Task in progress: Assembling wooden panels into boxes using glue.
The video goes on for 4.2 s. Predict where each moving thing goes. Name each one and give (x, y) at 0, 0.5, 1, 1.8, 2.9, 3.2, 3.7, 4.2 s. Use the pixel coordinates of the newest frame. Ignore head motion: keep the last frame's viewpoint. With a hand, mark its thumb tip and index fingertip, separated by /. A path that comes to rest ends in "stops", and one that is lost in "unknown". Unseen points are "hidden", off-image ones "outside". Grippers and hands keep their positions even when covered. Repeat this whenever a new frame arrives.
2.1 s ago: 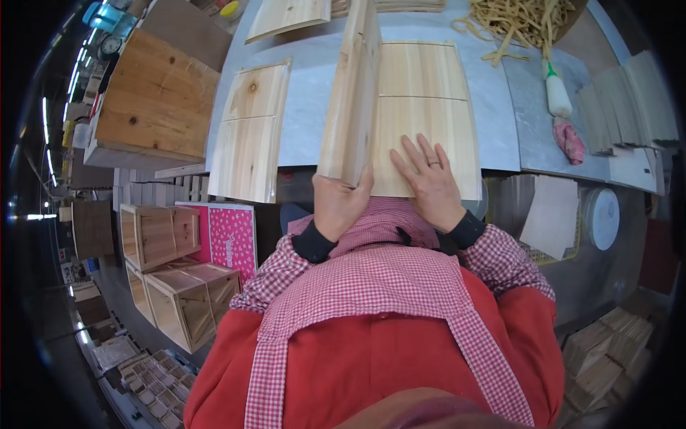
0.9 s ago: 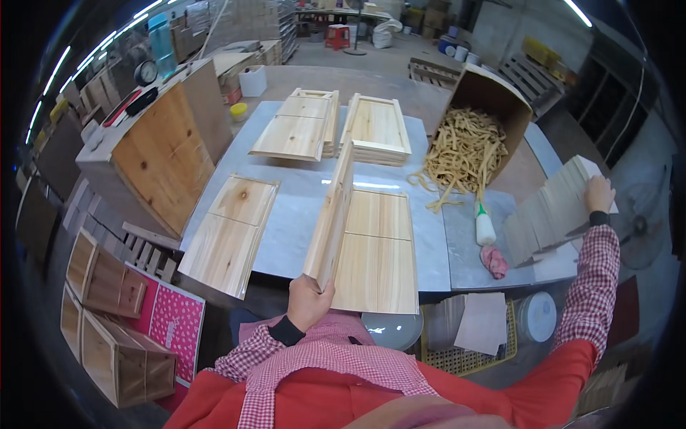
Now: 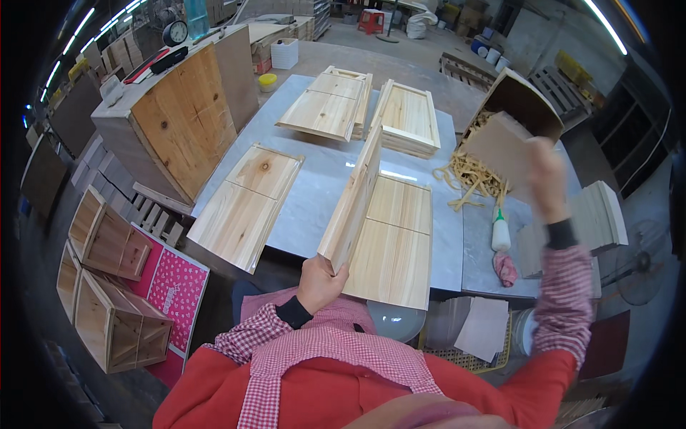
wooden side panel with cross brace: (354, 199) (346, 205) (352, 210) (348, 214) (355, 207) (357, 209) (343, 212) (342, 207)
thin beige square board: (502, 150) (410, 196) (423, 165) (411, 166) (410, 162) (412, 163) (404, 160) (421, 171)
left hand: (345, 265)/(336, 268) (339, 277)/(334, 260) (345, 271)/(342, 257) (338, 278)/(335, 268) (339, 282)/(337, 262) (343, 284)/(339, 264) (326, 273)/(323, 257) (326, 290)/(324, 274)
right hand: (535, 159)/(531, 149) (432, 198)/(434, 190) (445, 167)/(447, 163) (424, 156)/(424, 150) (421, 156)/(425, 145) (420, 158)/(425, 146) (408, 157)/(416, 140) (455, 335)/(482, 333)

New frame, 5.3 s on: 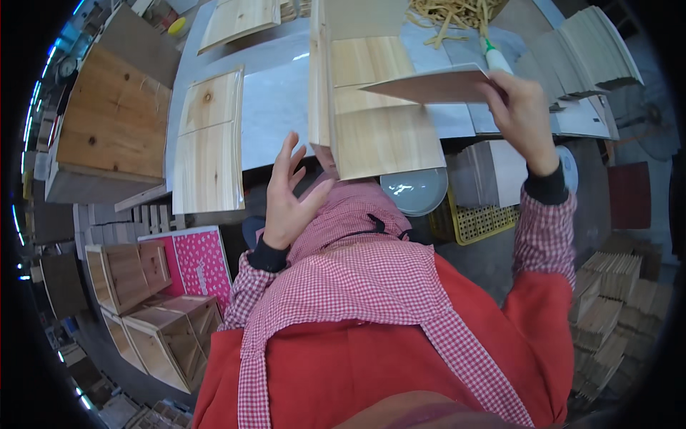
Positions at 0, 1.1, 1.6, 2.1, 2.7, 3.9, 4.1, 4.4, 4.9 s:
wooden side panel with cross brace: (322, 80) (308, 93) (306, 101) (302, 104) (300, 102) (330, 91) (330, 91) (330, 91) (315, 75)
thin pinkish divider board: (434, 86) (389, 54) (383, 57) (377, 54) (367, 52) (382, 54) stops
knotted wooden side panel: hidden hidden hidden hidden hidden outside outside (539, 73) (489, 88)
left hand: (327, 185)/(291, 135) (341, 164)/(328, 157) (338, 165)/(330, 161) (336, 167)/(330, 163) (336, 179)/(327, 166) outside outside outside outside
right hand: (484, 86)/(484, 85) (421, 40)/(413, 28) (410, 39)/(409, 29) (390, 43)/(401, 31) (386, 40)/(394, 31) outside outside (547, 124)/(560, 111) (490, 134)/(499, 118)

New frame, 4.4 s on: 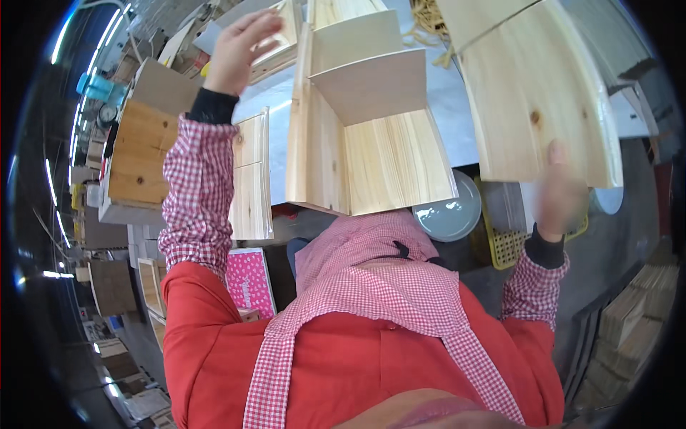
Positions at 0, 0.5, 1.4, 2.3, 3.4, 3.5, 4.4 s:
wooden side panel with cross brace: (314, 134) (301, 130) (297, 135) (311, 138) (320, 144) stops
knotted wooden side panel: (536, 86) (484, 114) (453, 105) (454, 107) stops
left hand: (263, 19)/(272, 11) (313, 23)/(321, 24) (316, 29)/(321, 32) (322, 30)/(316, 26) (360, 71)/(342, 71) (360, 71)/(343, 72) (358, 69)/(336, 67)
right hand: (558, 146)/(576, 125) (501, 162)/(512, 141) (470, 171)/(482, 129) (471, 198)/(470, 141) (468, 63)/(443, 77) (467, 63)/(443, 79) (465, 67)/(455, 83)

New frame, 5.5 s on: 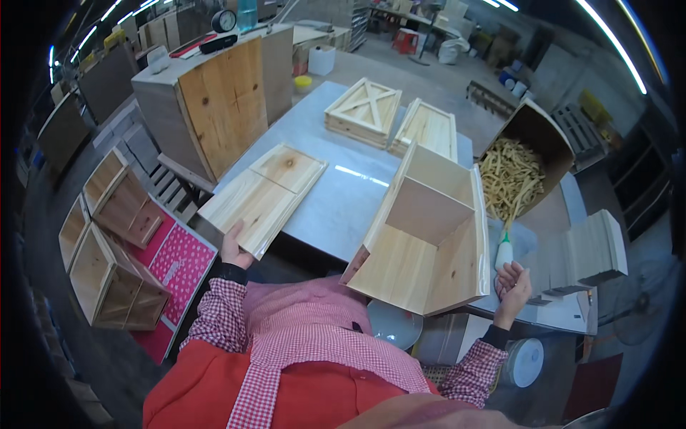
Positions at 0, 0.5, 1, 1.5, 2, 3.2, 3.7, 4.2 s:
wooden side panel with cross brace: (381, 214) (381, 214) (381, 214) (381, 214) (360, 256) hidden hidden (369, 230)
grooved wooden panel: (397, 260) (397, 260) (397, 260) (397, 260) (396, 279) (404, 288) stops
knotted wooden side panel: (463, 247) (463, 247) (463, 247) (463, 247) (443, 302) hidden hidden (457, 303)
framed wooden panel with dark knot: (265, 197) (435, 103) (479, 187) (438, 207) (430, 218) stops
yellow rubber band: hidden hidden hidden hidden hidden (476, 219) (469, 219) (463, 241)
left hand: (240, 217)/(249, 214) (387, 161)/(411, 125) (445, 255)/(470, 218) (379, 249)/(390, 210) (376, 249)/(389, 219) (339, 239)/(342, 192) (298, 219)/(296, 191) (434, 233)/(468, 196)
right hand: (528, 270)/(513, 263) (460, 284)/(466, 265) (499, 255)/(493, 224) (466, 262)/(451, 234) (461, 263)/(446, 232) (484, 223)/(486, 225) (481, 218)/(485, 223) (467, 244)/(474, 238)

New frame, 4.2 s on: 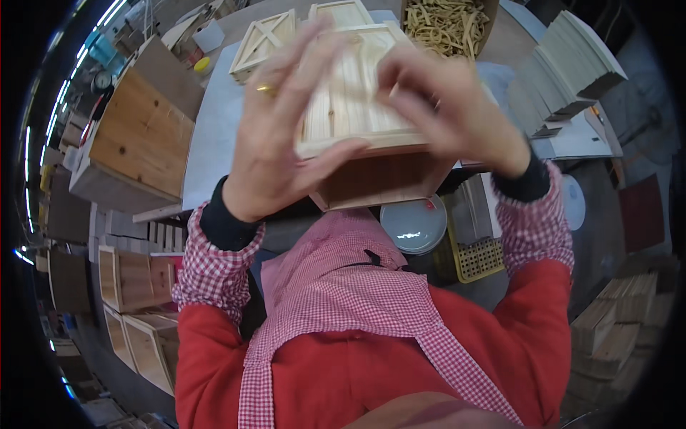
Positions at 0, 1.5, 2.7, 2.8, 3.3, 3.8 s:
framed wooden panel with dark knot: (359, 91) (359, 91) (368, 90) (365, 86) (395, 91) (393, 95)
yellow rubber band: (384, 99) (372, 125) (366, 104) (354, 109) (337, 70) hidden
left hand: (338, 111)/(330, 45) (310, 220)/(315, 209) (473, 152)/(475, 145) (480, 154)/(479, 150) (486, 151)/(487, 149) (496, 136)/(506, 133)
right hand: (389, 99)/(393, 87) (446, 161)/(449, 149) (406, 73)/(403, 65) (361, 96)/(358, 85) (325, 63)/(301, 75) (333, 99)/(311, 135)

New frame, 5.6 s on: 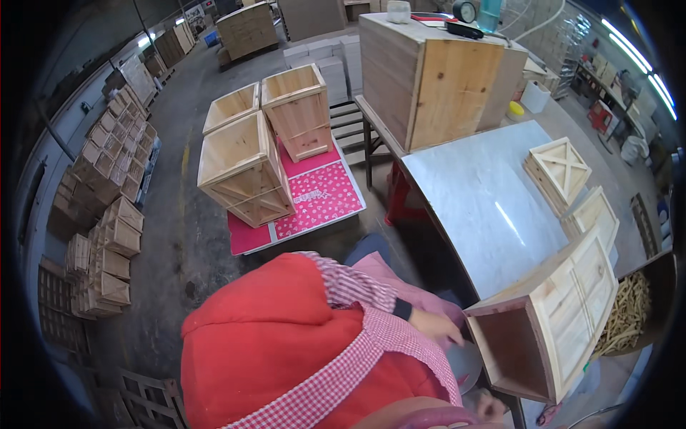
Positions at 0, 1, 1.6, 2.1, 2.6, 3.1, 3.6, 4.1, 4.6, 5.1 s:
wooden side panel with cross brace: (514, 287) (514, 287) (514, 287) (514, 287) (505, 300) hidden hidden hidden (600, 251) hidden
grooved wooden panel: (509, 349) (509, 349) (509, 349) (509, 349) (497, 360) hidden hidden hidden hidden hidden
thin beige square board: hidden hidden hidden hidden hidden hidden (628, 232) (617, 221) (633, 259) hidden
framed wooden panel with dark knot: (577, 306) (577, 306) (577, 306) (577, 306) (572, 319) (594, 295) (574, 275) (581, 266) (626, 305) (620, 321)
yellow rubber band: (579, 292) (579, 292) (579, 292) (579, 292) (575, 310) (596, 300) (542, 293) (539, 284) (557, 289) (558, 287)
yellow rubber band: hidden (509, 344) (477, 253) (529, 331) (536, 346) (521, 333) (509, 303) (511, 294) (543, 305) (543, 307)
left hand: (442, 356)/(456, 348) (478, 279)/(483, 268) (439, 286)/(460, 293) (546, 234)/(544, 232) (572, 263)/(566, 256) (627, 223)/(610, 214) (573, 233)/(566, 220) (564, 223)/(555, 213) (636, 280)/(658, 247) (626, 289)/(629, 277)
right hand: (484, 398)/(485, 401) outside (501, 397)/(501, 399) (590, 365)/(593, 357) (606, 319)/(599, 322) (634, 311)/(638, 306) (585, 313)/(605, 310) (580, 302)/(600, 297) (566, 296)/(554, 301) (596, 291)/(590, 291)

